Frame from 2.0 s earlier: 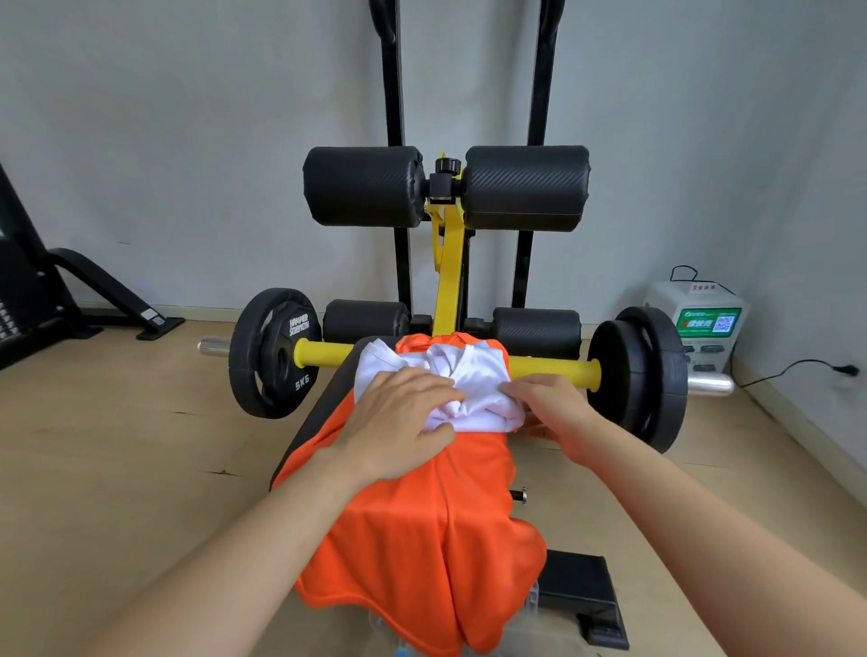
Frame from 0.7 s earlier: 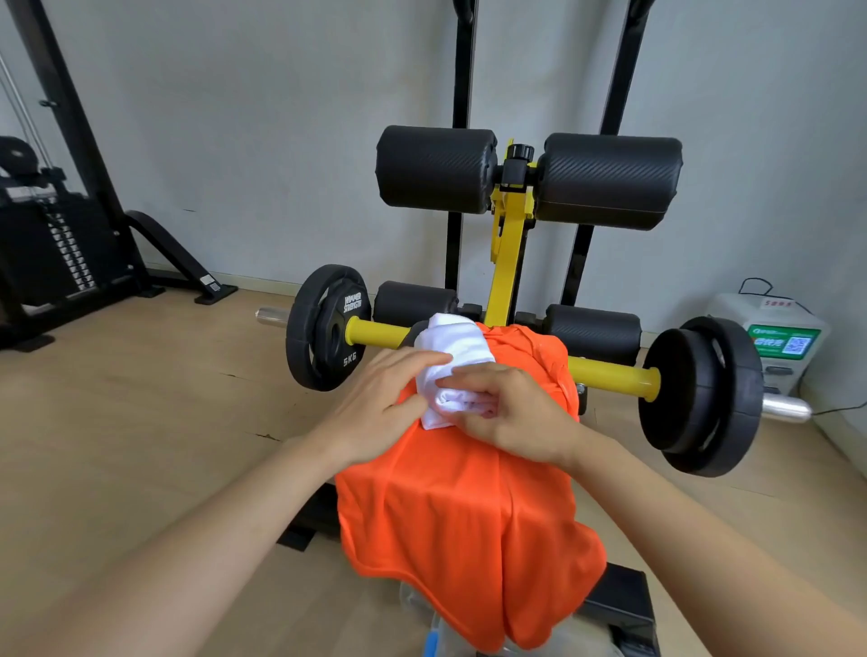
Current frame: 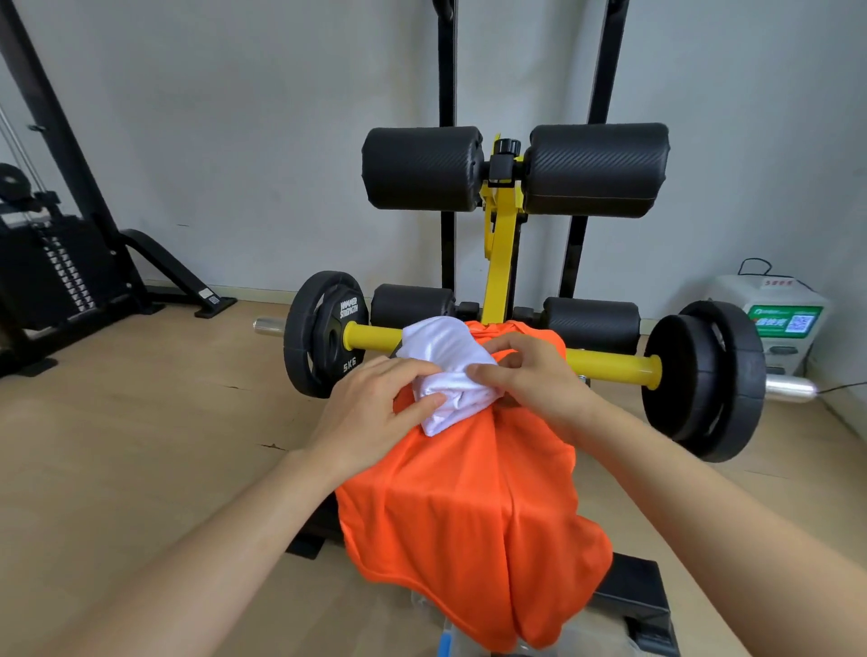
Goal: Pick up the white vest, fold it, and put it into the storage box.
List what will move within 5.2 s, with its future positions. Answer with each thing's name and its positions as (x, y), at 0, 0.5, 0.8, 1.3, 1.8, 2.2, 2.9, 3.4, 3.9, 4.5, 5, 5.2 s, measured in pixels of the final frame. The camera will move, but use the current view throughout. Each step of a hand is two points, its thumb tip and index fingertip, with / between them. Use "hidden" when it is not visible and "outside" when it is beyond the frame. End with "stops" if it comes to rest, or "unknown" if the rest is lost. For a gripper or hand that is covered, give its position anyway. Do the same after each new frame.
white vest: (450, 371) (469, 380) (460, 379) (506, 372) (553, 398) (538, 378) (591, 390) (670, 646) outside outside stops
left hand: (440, 395)/(438, 375) (441, 404)/(453, 386) (422, 421)/(438, 378) (411, 379)/(421, 352) (536, 399)/(517, 373) (506, 333)/(507, 329) (582, 404)/(601, 358) outside/(650, 617) outside outside outside outside
right hand: (468, 371)/(476, 357) (489, 394)/(494, 361) (483, 396)/(488, 360) (555, 366)/(542, 331) (615, 391)/(594, 338) (617, 344)/(575, 333) (655, 395)/(632, 341) (723, 645)/(686, 576) outside outside outside outside

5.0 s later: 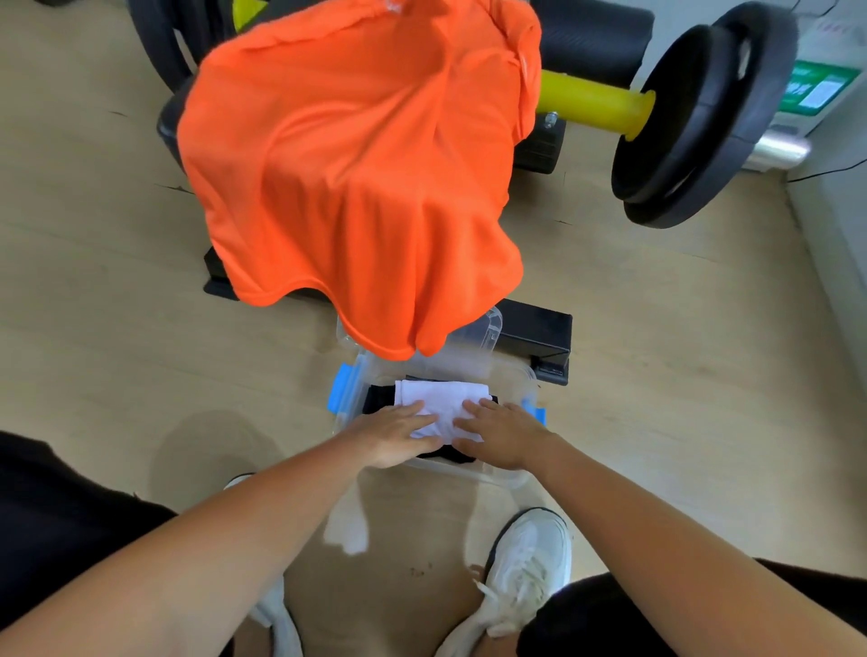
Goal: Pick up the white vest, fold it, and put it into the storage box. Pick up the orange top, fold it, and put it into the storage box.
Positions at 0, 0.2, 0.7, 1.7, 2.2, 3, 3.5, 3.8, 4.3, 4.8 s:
orange sleeveless top: (368, 163) (368, 163) (368, 163) (404, 155) (413, 178) (397, 209) (409, 198) (401, 192) (387, 153) (311, 210)
left hand: (442, 442)/(436, 414) (441, 434)/(434, 414) (485, 419)/(494, 398) (375, 152)/(361, 150) (350, 92)/(361, 96) (321, 90)/(304, 106) (288, 49)/(279, 40) outside outside outside
right hand: (457, 441)/(453, 421) (479, 444)/(469, 419) (526, 364)/(510, 343) (505, 70)/(517, 74) (531, 66)/(543, 84) (551, 84)/(561, 94) outside outside outside outside

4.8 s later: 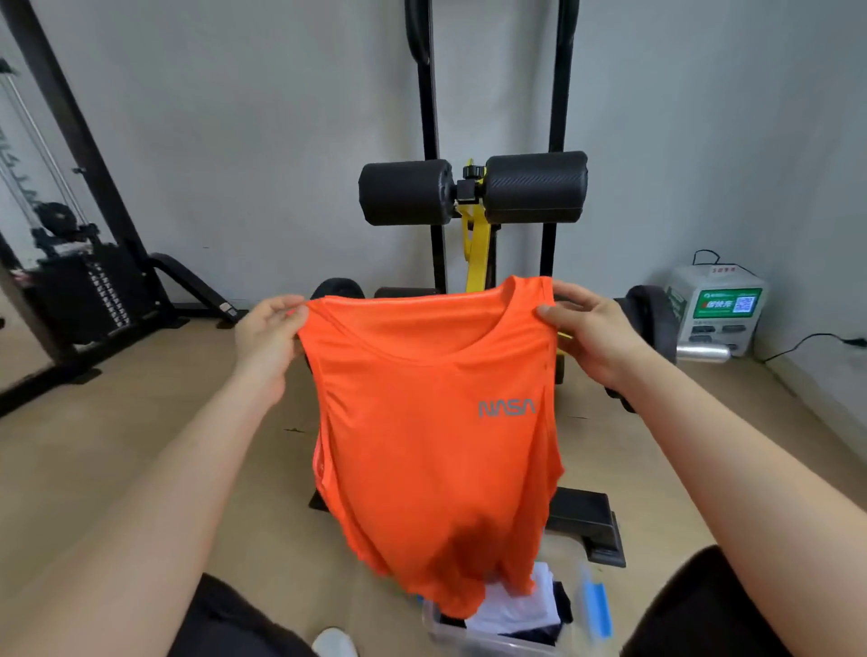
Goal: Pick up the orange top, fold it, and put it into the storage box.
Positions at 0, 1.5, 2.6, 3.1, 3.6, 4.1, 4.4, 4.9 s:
orange sleeveless top: (436, 433) (441, 384) (439, 393) (447, 379) (455, 376) (449, 373) stops
left hand: (307, 312)/(303, 302) (381, 276)/(384, 270) (381, 359)/(394, 348) (457, 419)/(466, 404) (471, 422)/(479, 406) (518, 427)/(514, 424) (500, 408)/(503, 412) (511, 438)/(483, 442)
right hand: (538, 311)/(533, 288) (509, 263)/(509, 260) (537, 375)/(540, 365) (515, 485)/(521, 467) (532, 447)/(538, 445) (526, 391)/(529, 383) (511, 433)/(501, 392) (511, 379)/(515, 382)

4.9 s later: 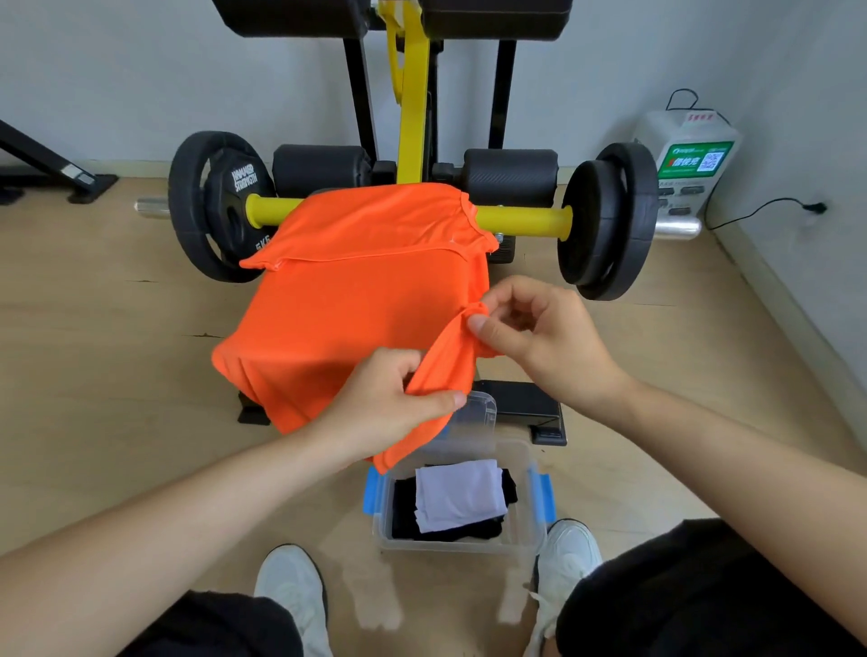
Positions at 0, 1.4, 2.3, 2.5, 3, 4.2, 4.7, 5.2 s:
orange sleeveless top: (368, 309) (355, 290) (345, 281) (328, 291) (343, 287) (363, 280) (380, 261) (386, 259)
left hand: (471, 400)/(433, 404) (317, 291)/(317, 269) (228, 361)/(229, 359) (217, 350)/(206, 350) (191, 271)/(180, 250) (235, 214)/(236, 208) (382, 315)/(388, 309) (414, 339)/(399, 335)
right hand: (470, 317)/(477, 321) (399, 279)/(392, 256) (270, 319)/(267, 311) (284, 285)/(287, 276) (339, 237)/(319, 206) (453, 218)/(450, 204) (492, 300)/(513, 294) (478, 309)/(496, 322)

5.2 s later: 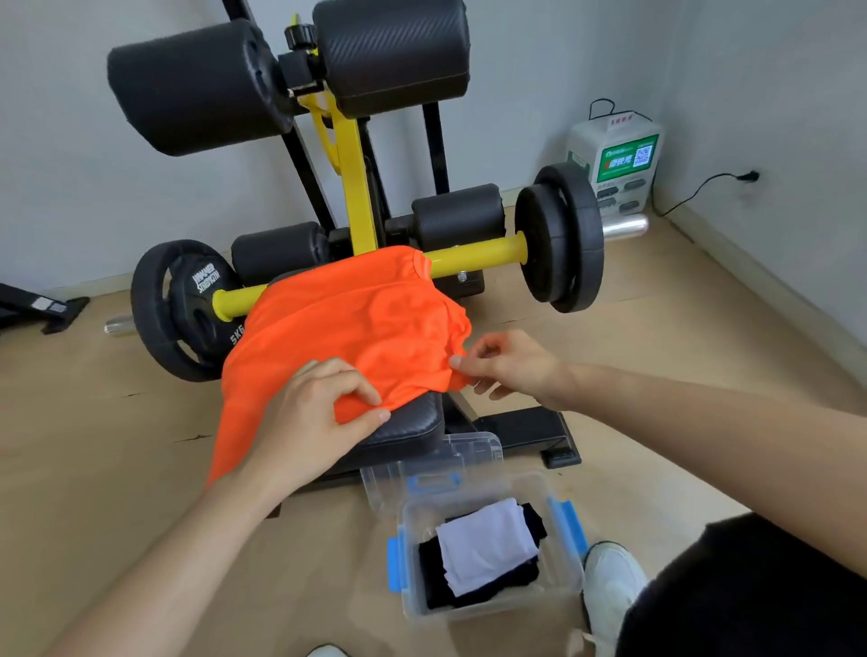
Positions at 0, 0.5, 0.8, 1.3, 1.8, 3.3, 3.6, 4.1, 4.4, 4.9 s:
orange sleeveless top: (345, 339) (355, 345) (356, 344) (355, 342) (345, 347) (334, 348) (343, 350) (348, 335) (341, 301) (357, 304)
left hand: (389, 412)/(373, 411) (382, 410)/(373, 416) (381, 412)/(373, 416) (380, 415)/(373, 421) (372, 431)/(368, 409) (238, 439)/(237, 438) (210, 412)/(220, 409) (199, 329)/(221, 321) (195, 275)/(215, 268) (335, 315)/(338, 300)
right hand: (448, 362)/(470, 370) (503, 341)/(503, 339) (511, 336)/(502, 337) (522, 337)/(524, 329) (493, 351)/(493, 351) (465, 360)/(468, 361) (471, 356)/(476, 363) (456, 260)/(450, 264) (440, 220)/(437, 220) (455, 273)/(455, 268)

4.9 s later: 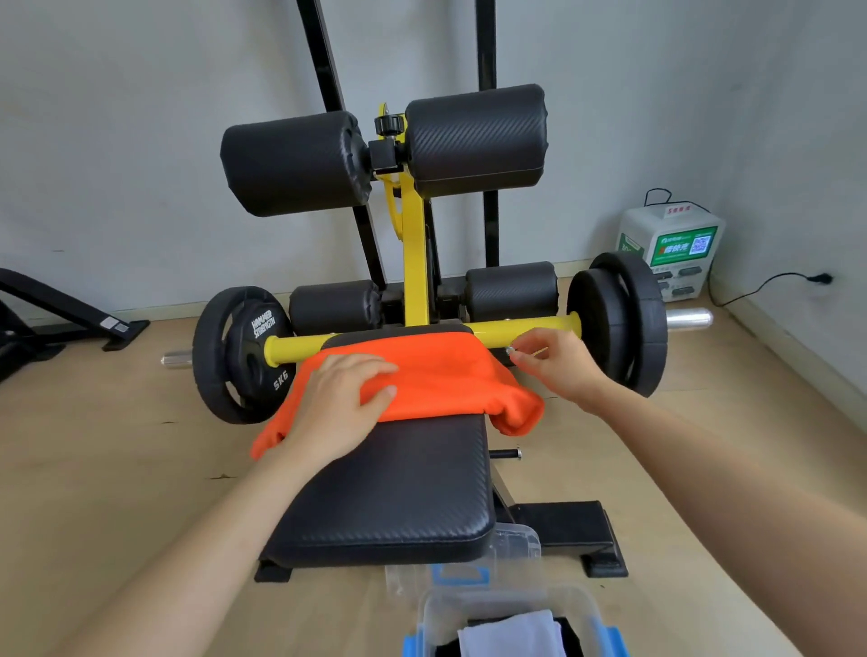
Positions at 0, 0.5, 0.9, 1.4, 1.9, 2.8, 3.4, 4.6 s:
orange sleeveless top: (413, 379) (402, 380) (417, 382) (409, 378) (406, 381) (380, 387) (373, 385) (410, 384)
left hand: (391, 388)/(395, 372) (417, 422)/(426, 398) (415, 424)/(425, 398) (417, 423)/(426, 398) (416, 424)/(427, 397) (385, 399)/(378, 363) (359, 374)/(364, 360) (372, 388)/(365, 348)
right hand: (513, 356)/(514, 350) (511, 427)/(520, 403) (568, 400)/(561, 396) (520, 403)/(507, 434) (546, 389)/(545, 374) (454, 351)/(454, 324) (419, 395)/(436, 351) (480, 371)/(487, 353)

